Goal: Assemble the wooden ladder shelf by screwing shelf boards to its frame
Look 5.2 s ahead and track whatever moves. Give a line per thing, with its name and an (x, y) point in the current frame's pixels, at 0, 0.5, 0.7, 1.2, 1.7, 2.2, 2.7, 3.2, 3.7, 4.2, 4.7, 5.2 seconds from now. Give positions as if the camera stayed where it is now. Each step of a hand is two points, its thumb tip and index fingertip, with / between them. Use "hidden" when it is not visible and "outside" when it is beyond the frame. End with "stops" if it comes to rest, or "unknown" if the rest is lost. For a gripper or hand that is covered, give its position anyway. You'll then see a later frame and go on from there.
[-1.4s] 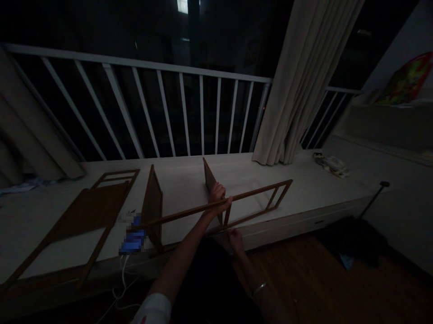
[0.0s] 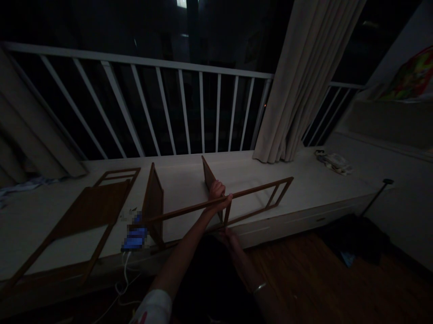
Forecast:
right hand: (226, 228)/(223, 231) (224, 229)/(224, 231) (224, 231)/(222, 234) (221, 237)/(222, 238) (224, 237)/(227, 235) (231, 229)/(226, 239) (228, 231)/(226, 239) (229, 233)/(232, 231) (228, 233)/(225, 236) (227, 233)/(225, 233) (223, 233)/(225, 235) (229, 225)/(227, 236)

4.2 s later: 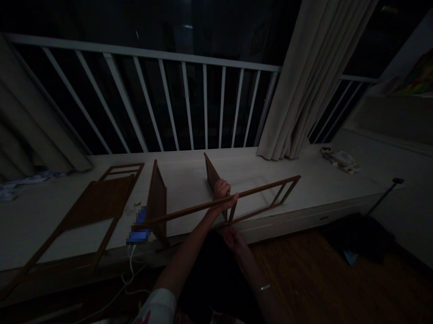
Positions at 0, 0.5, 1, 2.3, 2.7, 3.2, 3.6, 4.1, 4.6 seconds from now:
small metal hex key: (227, 229) (229, 228) (231, 225) (235, 226) (231, 228) (228, 229) (227, 228) (230, 226) (231, 225)
right hand: (230, 228)/(228, 229) (226, 229)/(228, 230) (232, 221)/(230, 232) (235, 229)/(233, 228) (232, 229)/(229, 229) (230, 229)/(227, 229) (227, 228)/(226, 226) (228, 226)/(230, 227) (234, 220)/(229, 232)

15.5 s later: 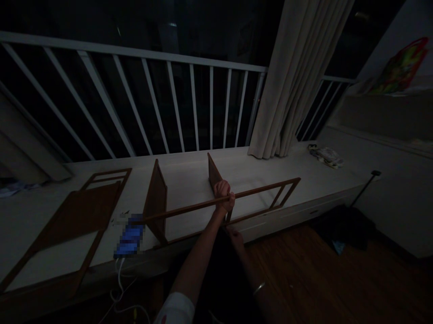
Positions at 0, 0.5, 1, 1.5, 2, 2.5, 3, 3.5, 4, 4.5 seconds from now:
small metal hex key: (227, 228) (228, 229) (228, 228) (228, 229) (230, 233) (231, 237) (227, 230) stops
right hand: (229, 228)/(229, 233) (228, 226)/(227, 227) (229, 226)/(226, 227) (228, 228)/(227, 231) (232, 232)/(232, 237) (234, 236)/(227, 240) (227, 230)/(225, 235) (226, 228)/(224, 230) stops

